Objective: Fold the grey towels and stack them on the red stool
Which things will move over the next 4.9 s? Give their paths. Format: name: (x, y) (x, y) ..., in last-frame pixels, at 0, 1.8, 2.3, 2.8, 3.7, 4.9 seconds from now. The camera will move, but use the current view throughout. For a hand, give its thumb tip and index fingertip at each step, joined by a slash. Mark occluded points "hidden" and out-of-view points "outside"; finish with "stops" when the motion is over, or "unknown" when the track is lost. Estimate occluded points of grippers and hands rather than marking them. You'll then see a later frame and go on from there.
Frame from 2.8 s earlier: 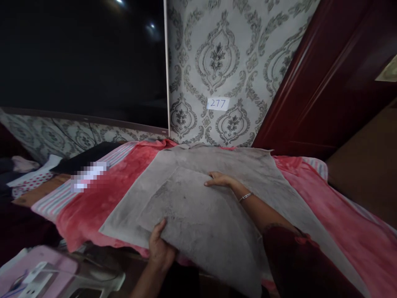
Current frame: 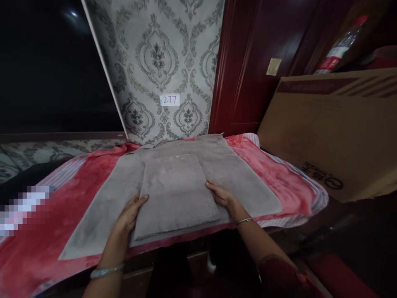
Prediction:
small grey towel: (176, 195) (177, 169) (229, 177) (366, 199) outside outside
right hand: (204, 184)/(200, 179) (200, 176)/(197, 163) unknown

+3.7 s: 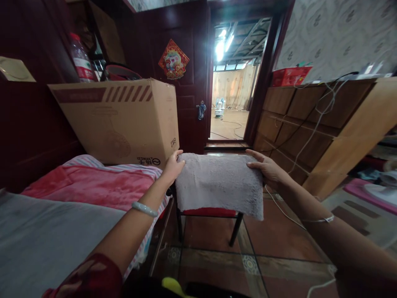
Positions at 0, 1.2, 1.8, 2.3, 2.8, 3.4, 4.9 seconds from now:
left hand: (185, 163)/(185, 151) (196, 182)/(195, 164) (213, 183)/(211, 160) (197, 182)/(196, 163) (189, 179)/(192, 164) (105, 243)/(114, 216) unknown
right hand: (247, 165)/(244, 151) (240, 180)/(236, 158) (230, 182)/(226, 158) (238, 182)/(231, 160) (247, 181)/(240, 159) (234, 185)/(226, 161) (58, 289)/(50, 280)

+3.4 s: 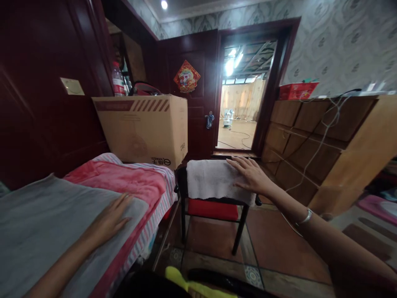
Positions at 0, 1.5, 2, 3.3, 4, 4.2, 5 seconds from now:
large grey towel: (50, 228) (50, 228) outside outside outside outside outside
right hand: (233, 181)/(226, 160) (89, 251)/(82, 244) (79, 195)/(79, 192) (76, 189)/(83, 188) (81, 193)/(86, 190) (49, 220)/(49, 208) (50, 234)/(50, 224)

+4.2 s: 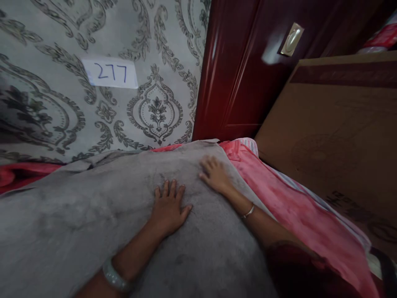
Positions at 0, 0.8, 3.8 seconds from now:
large grey towel: (136, 228) (136, 228) outside
left hand: (189, 205)/(182, 187) (4, 237)/(2, 217) unknown
right hand: (202, 170)/(204, 158) (198, 182)/(198, 171) outside

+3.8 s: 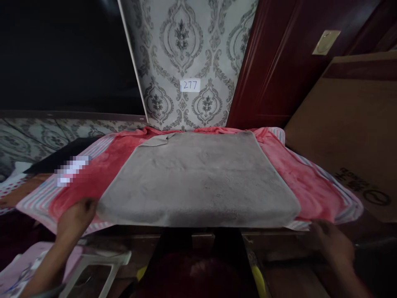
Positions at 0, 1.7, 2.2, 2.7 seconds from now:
large grey towel: (198, 178) (186, 178) (185, 181) (193, 188)
right hand: (308, 219)/(308, 223) (245, 142)/(248, 137) (250, 130)/(252, 131) (251, 134)/(253, 134)

